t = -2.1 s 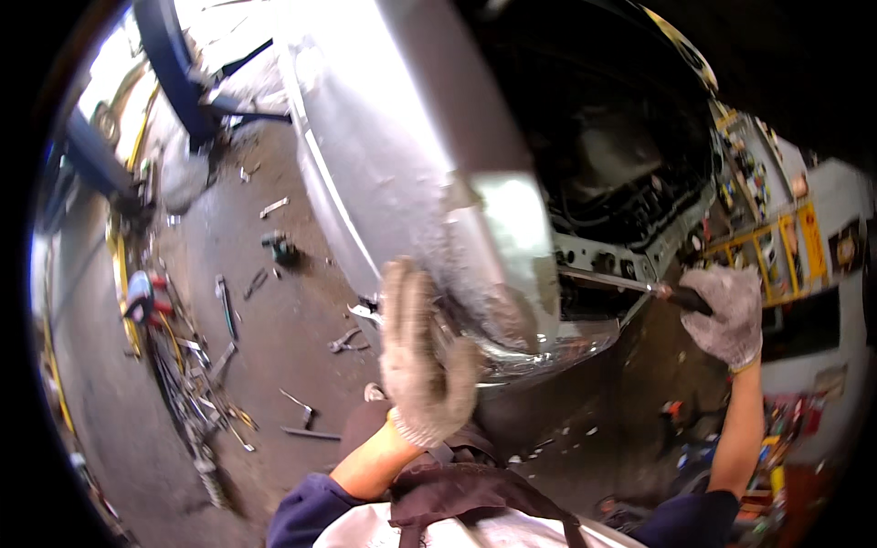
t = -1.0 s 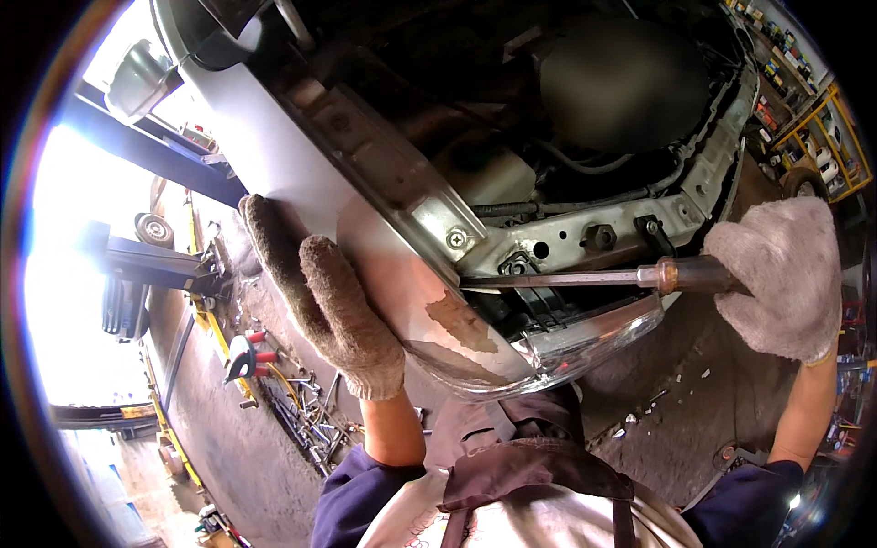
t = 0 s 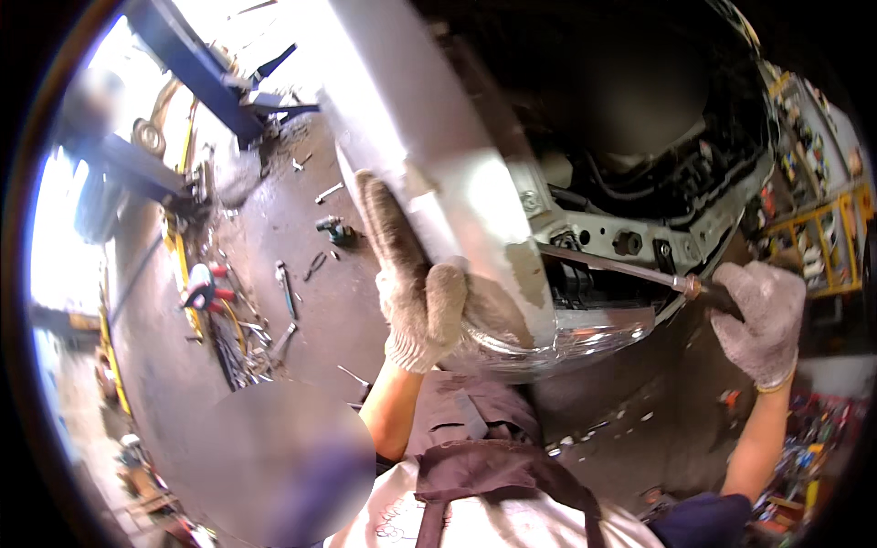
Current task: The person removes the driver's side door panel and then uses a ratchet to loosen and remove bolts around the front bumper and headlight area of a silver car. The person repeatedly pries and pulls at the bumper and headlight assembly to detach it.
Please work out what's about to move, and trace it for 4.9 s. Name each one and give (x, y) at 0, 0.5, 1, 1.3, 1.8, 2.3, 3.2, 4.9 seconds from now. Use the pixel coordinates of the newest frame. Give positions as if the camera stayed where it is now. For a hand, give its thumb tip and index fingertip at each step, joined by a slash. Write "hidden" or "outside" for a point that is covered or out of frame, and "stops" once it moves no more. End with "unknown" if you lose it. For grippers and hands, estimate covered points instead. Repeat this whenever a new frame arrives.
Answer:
long screwdriver with dark handle: (637, 273) (598, 300) (586, 293) (587, 286) (676, 294) (670, 344) (607, 353) (418, 387)
left hand: (450, 263)/(373, 186) (474, 298)/(424, 256) (408, 235)/(388, 208) (415, 235)/(394, 206) (452, 283)/(420, 241) (469, 296)/(426, 253) (461, 282)/(417, 248) (401, 490)/(403, 491)
right hand: (723, 310)/(728, 281) (744, 299)/(737, 267) (753, 293)/(743, 259) (785, 275)/(775, 248) (862, 326)/(860, 286) (852, 359)/(854, 336) (808, 325)/(807, 295) (448, 404)/(461, 403)

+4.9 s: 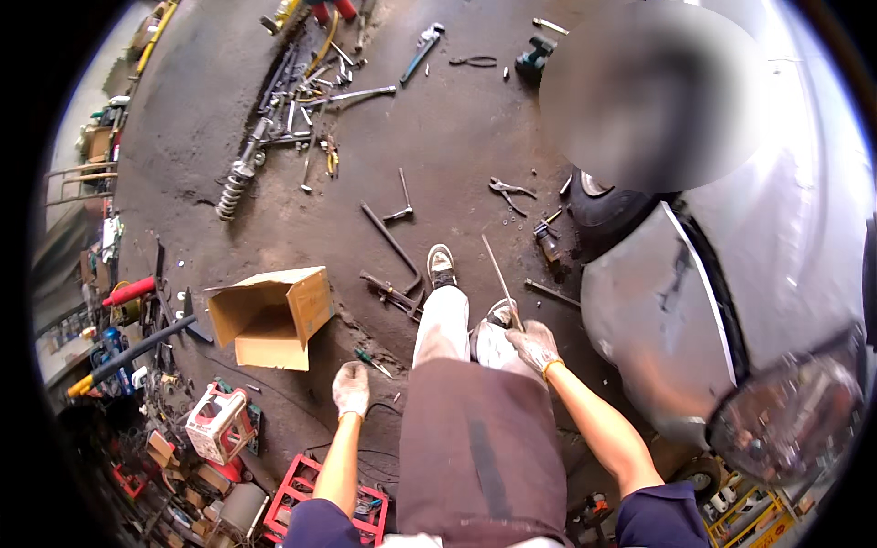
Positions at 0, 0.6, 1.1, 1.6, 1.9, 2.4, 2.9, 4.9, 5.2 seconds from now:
long screwdriver with dark handle: (504, 288) (466, 216) stops
long chrome socket wrench: (406, 196) (403, 186) (442, 228) (767, 517) hidden hidden hidden hidden hidden
left hand: (359, 365)/(357, 365) (407, 201)/(393, 201) (436, 261)/(435, 266) (606, 430)/(587, 436) (747, 533)/(752, 520) unknown
right hand: (511, 331)/(520, 340) (497, 280)/(501, 278) (449, 288)/(455, 262) (589, 475)/(638, 444) unknown

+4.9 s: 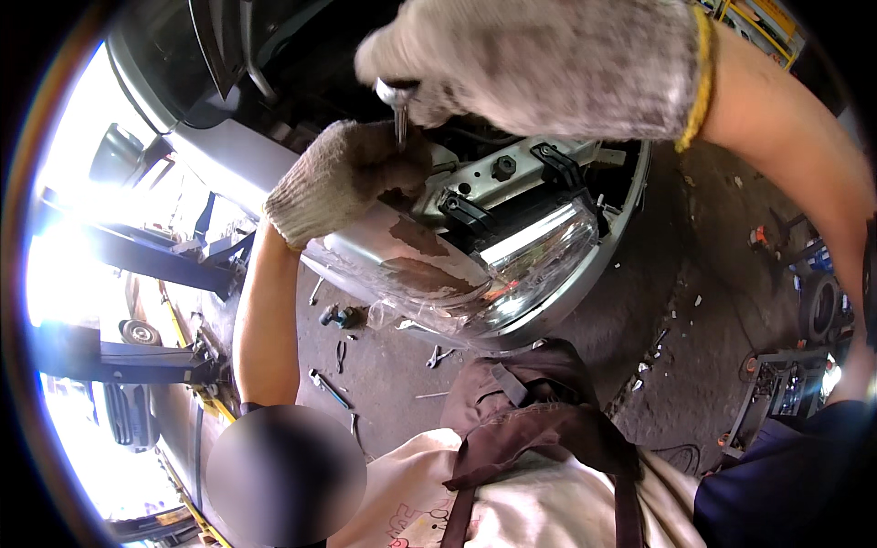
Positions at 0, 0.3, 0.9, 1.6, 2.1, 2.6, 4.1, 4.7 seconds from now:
long chrome socket wrench: (400, 123) (390, 116) (400, 128) (400, 147) (365, 151) (362, 144) (322, 71) hidden
left hand: (416, 181)/(420, 166) (409, 177)/(415, 174) (413, 184)/(419, 172) (304, 297)/(289, 275) (393, 313)/(355, 286) (395, 317)/(357, 288) (321, 245)/(270, 223) (301, 121)/(309, 101)
right hand: (436, 119)/(452, 95) (421, 141)/(439, 110) (404, 97)/(406, 59) (379, 155)/(395, 94) (319, 76)/(360, 87) (294, 81)/(330, 78) (251, 28)/(285, 14) (223, 76)/(231, 63)

